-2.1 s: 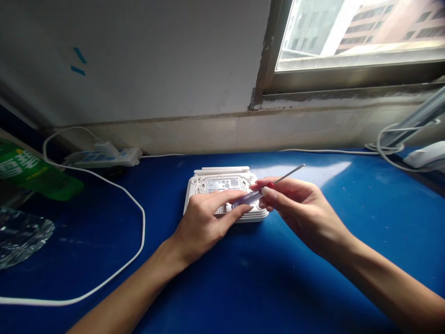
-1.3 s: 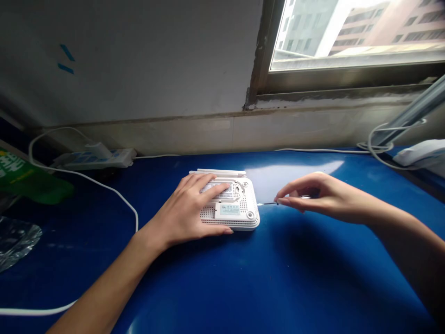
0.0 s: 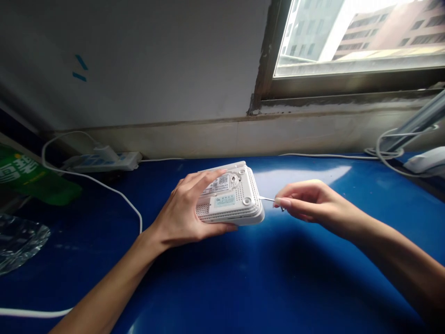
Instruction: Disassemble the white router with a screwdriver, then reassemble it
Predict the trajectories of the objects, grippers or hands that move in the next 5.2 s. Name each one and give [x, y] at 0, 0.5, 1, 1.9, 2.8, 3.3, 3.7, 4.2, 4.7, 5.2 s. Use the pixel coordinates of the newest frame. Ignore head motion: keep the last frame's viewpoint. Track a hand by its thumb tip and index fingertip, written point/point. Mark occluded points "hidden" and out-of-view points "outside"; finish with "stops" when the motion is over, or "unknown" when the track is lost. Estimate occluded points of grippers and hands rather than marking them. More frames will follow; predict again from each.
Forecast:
white router body with circuit board: [226, 199] [221, 216] [222, 219] [218, 199] [226, 203] [227, 203] [223, 199] [220, 196] [222, 198] [226, 210]
white vented router cover: [224, 193] [221, 211] [222, 216] [218, 194] [227, 199] [228, 199] [225, 194] [223, 188] [223, 194] [226, 205]
screwdriver with clear and red handle: [285, 202] [286, 207] [286, 211] [284, 195] [284, 222] [276, 222] [270, 223] [263, 223] [280, 191] [276, 207]
left hand: [230, 228]/[227, 174] [225, 245]/[236, 189] [220, 249]/[235, 192] [220, 232]/[225, 179] [236, 246]/[229, 183] [241, 247]/[229, 184] [237, 240]/[224, 180] [227, 225]/[221, 174] [212, 229]/[225, 181] [217, 241]/[221, 183]
right hand: [277, 205]/[274, 214] [278, 210]/[276, 212] [273, 215]/[276, 220] [273, 197]/[267, 195] [272, 229]/[267, 230] unknown

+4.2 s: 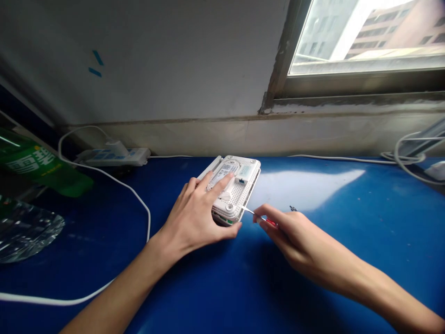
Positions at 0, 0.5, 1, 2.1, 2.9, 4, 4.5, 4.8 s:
white router body with circuit board: [229, 195] [232, 197] [236, 209] [235, 216] stops
white vented router cover: [232, 186] [233, 192] [236, 204] [240, 198] [240, 177] [207, 181] [206, 195] [209, 193]
screwdriver with clear and red handle: [273, 225] [292, 193] [286, 209] [285, 224] stops
blue fiber cable connector: hidden hidden hidden hidden hidden [225, 173] [221, 182] [224, 178]
left hand: [236, 224]/[231, 172] [221, 227]/[235, 179] [227, 240]/[230, 182] [232, 230]/[230, 166] [210, 178]/[209, 178] [195, 177]/[191, 159] [196, 176]/[193, 160] [200, 174]/[192, 160]
right hand: [259, 224]/[253, 230] [280, 194]/[273, 178] [276, 205]/[269, 201] [277, 224]/[259, 187] [275, 195]/[269, 175] [241, 182]/[241, 180] [239, 183]/[235, 187] [229, 183]/[229, 178]

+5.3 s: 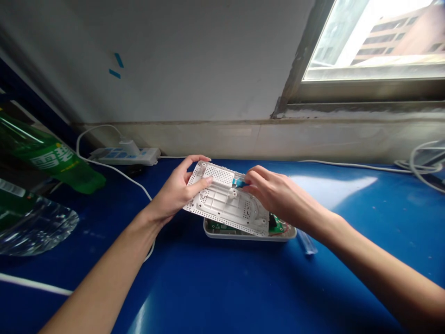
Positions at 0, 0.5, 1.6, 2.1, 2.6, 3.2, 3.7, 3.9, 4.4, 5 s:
white router body with circuit board: [250, 223] [250, 223] [250, 223] [250, 223] [250, 223] [250, 223] [250, 223] [250, 223] [250, 223] [251, 209]
white vented router cover: [227, 198] [230, 197] [233, 196] [231, 200] [224, 188] [264, 176] [349, 175] [355, 189] [342, 196] [352, 190]
blue fiber cable connector: [243, 184] [243, 184] [244, 183] [243, 186] [262, 169] [261, 228] stops
left hand: [221, 179]/[210, 161] [221, 176]/[209, 159] [221, 175]/[209, 158] [222, 176]/[210, 160] [210, 169]/[199, 154] [232, 173]/[213, 160] [302, 171]/[295, 162] [312, 199]/[310, 194] [290, 202]/[290, 192] [239, 244]/[247, 192]
right hand: [244, 187]/[248, 189] [246, 188]/[248, 194] [247, 188]/[251, 192] [250, 191]/[249, 194] [262, 176]/[263, 178] [300, 167]/[296, 156] [364, 156]/[354, 154] [370, 170]/[363, 169] [360, 182]/[352, 177] [293, 203]/[293, 203]

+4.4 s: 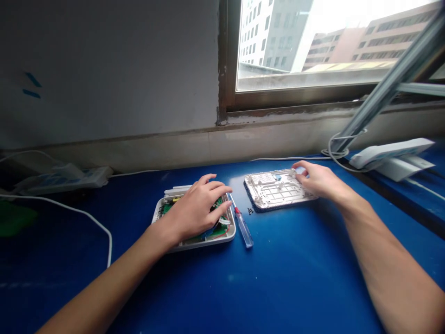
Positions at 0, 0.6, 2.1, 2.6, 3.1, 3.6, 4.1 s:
white vented router cover: [280, 187] [257, 187] stops
left hand: [230, 203]/[233, 193] [184, 254]/[194, 200] [185, 252]/[197, 198] stops
right hand: [295, 173]/[291, 169] [236, 203]/[237, 203] unknown

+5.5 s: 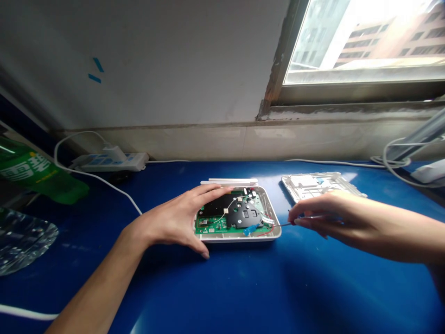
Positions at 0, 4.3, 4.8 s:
left hand: [208, 259]/[230, 189] [213, 227]/[235, 197] [212, 228]/[234, 192]

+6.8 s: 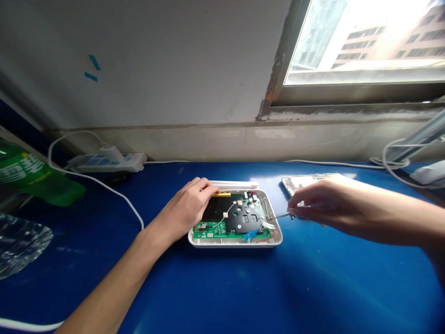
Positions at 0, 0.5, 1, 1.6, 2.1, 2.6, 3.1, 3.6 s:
screwdriver with clear and red handle: [298, 212] [273, 190] [267, 200] [266, 200] [266, 200] [268, 201] [268, 204] [266, 204]
left hand: [208, 195]/[219, 194] [215, 198]/[222, 194] [209, 193]/[221, 185] [200, 191]/[216, 184] [199, 190]/[215, 186] [204, 192]/[217, 193] [204, 192]/[219, 195] [204, 193]/[217, 201]
right hand: [293, 208]/[295, 209] [258, 197]/[262, 198] [250, 199]/[255, 204] [252, 200]/[253, 202] [253, 201]/[253, 203] [251, 203]/[256, 205] [251, 206]/[255, 205] [253, 205]/[257, 208]

